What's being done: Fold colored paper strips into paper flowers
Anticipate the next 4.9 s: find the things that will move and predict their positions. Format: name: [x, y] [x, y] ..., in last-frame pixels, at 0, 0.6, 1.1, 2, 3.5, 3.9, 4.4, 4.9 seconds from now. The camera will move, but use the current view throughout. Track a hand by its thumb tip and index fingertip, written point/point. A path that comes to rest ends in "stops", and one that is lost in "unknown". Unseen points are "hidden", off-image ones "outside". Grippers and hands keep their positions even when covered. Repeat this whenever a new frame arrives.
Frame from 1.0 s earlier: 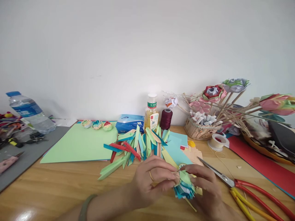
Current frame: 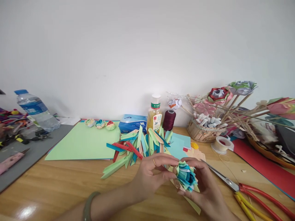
blue and green paper flower: [186, 176] [185, 173] [186, 170] [179, 173] [171, 163] [171, 167] [174, 164] [174, 170]
left hand: [176, 176]/[179, 165] [166, 162]/[173, 157] [171, 170]/[171, 168] [166, 164]/[172, 163] [162, 149]/[170, 157] [168, 155]/[176, 159] [169, 156]/[175, 154] [169, 158]/[175, 159]
right hand: [179, 185]/[185, 166] [178, 181]/[185, 165] [180, 176]/[188, 162] [178, 177]/[180, 165] [174, 175]/[173, 158] [177, 177]/[173, 156] [187, 171]/[184, 169] [185, 170]/[178, 168]

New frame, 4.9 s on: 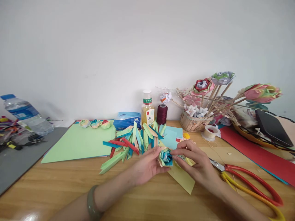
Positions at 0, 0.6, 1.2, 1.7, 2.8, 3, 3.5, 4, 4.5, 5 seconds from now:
left hand: [161, 148]/[167, 148] [162, 150]/[170, 156] [160, 149]/[171, 157] [161, 150]/[169, 155] [162, 151]/[169, 154] [163, 152]/[170, 155] [162, 150]/[167, 151] [163, 150]/[166, 150] [161, 148]/[165, 149] [162, 150]/[166, 151]
right hand: [175, 157]/[170, 156] [173, 157]/[171, 160] [177, 159]/[174, 159] [176, 160]/[171, 157] [182, 156]/[177, 153] [182, 163]/[174, 160] [175, 159]/[172, 158] [175, 156]/[172, 159] [175, 156]/[173, 154] [174, 154]/[173, 156]

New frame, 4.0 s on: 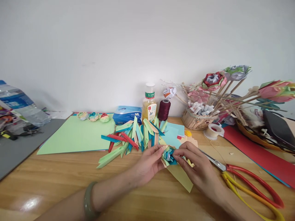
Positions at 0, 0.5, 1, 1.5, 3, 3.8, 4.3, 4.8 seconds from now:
blue and green paper flower: [169, 155] [168, 153] [169, 155] [169, 155] [168, 154] [169, 156] [176, 158] [167, 167]
left hand: [165, 147]/[168, 147] [163, 145]/[166, 146] [164, 147]/[168, 149] [164, 147]/[168, 148] [161, 146]/[167, 147] [163, 147]/[166, 147] [166, 151]/[171, 147] [166, 181]/[164, 143]
right hand: [178, 155]/[174, 158] [178, 154]/[176, 152] [176, 152]/[175, 155] [178, 156]/[175, 152] [184, 152]/[179, 150] [178, 155]/[173, 149] [174, 167]/[180, 140] [171, 175]/[176, 143]

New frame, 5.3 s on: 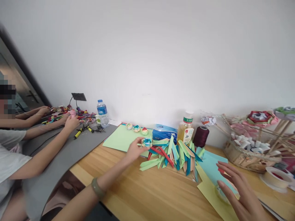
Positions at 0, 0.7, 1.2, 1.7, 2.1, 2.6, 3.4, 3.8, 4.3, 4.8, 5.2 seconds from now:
blue and green paper flower: [147, 142] [139, 135] stops
small clear tape roll: [223, 193] [223, 193] [223, 193] [223, 193] [230, 194] [238, 196] [282, 207] [289, 211] stops
stack of yellow paper sheets: [216, 196] [216, 196] [216, 196] [216, 196] [219, 199] [219, 179] [231, 191] [229, 187] [237, 195] [232, 189] [229, 186]
light blue paper rectangle: hidden hidden hidden hidden hidden [219, 172] [224, 177] [221, 167] [229, 171] [247, 175] [247, 175]
pile of folded colored paper strips: [171, 155] [171, 155] [171, 155] [171, 155] [174, 155] [170, 150] [168, 150] [166, 150] [166, 154] stops
left hand: [149, 149]/[146, 140] [144, 141]/[148, 140] unknown
right hand: [220, 181]/[215, 166] [242, 197]/[231, 182] unknown

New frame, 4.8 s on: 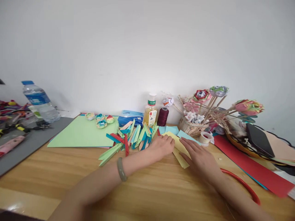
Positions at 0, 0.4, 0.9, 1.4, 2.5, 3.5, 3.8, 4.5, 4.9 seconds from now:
small yellow paper piece: [174, 140] [172, 137] [173, 141] [161, 169] hidden hidden hidden hidden hidden
bunch of folded green paper strips: hidden hidden hidden hidden [114, 149] [155, 131] [159, 136] [145, 123] [138, 116]
left hand: [168, 145]/[172, 141] [170, 146]/[171, 144] [166, 149]/[167, 149] unknown
right hand: [183, 150]/[181, 141] [184, 149]/[179, 147] [185, 154]/[177, 151] [172, 176]/[167, 175] [185, 153]/[179, 142] [162, 130]/[162, 125] [159, 131]/[161, 130] [161, 126]/[162, 126] [150, 132]/[151, 136]

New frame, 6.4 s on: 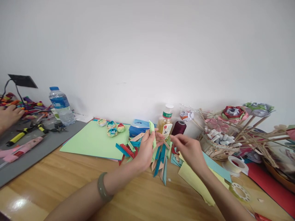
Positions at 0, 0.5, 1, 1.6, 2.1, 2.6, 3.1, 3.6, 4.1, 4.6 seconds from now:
bunch of folded green paper strips: [153, 136] [153, 139] [154, 137] [160, 137] [161, 140] [168, 142] [170, 143] [169, 145] [172, 143] [178, 145]
left hand: [157, 131]/[159, 132] [156, 131]/[159, 131] [157, 134]/[160, 134] [164, 136]/[168, 135] [167, 138]/[170, 139] [177, 146]/[176, 152] [179, 147]/[178, 157] [179, 146]/[179, 154] [183, 150]/[176, 158] [179, 149]/[180, 162]
right hand: [171, 137]/[171, 146] [173, 144]/[173, 149] [178, 137]/[182, 145] [162, 146]/[163, 154] [162, 161]/[166, 125] [164, 161]/[164, 129] [165, 163]/[166, 127] [165, 163]/[163, 130] [180, 138]/[171, 129] [180, 142]/[174, 136]

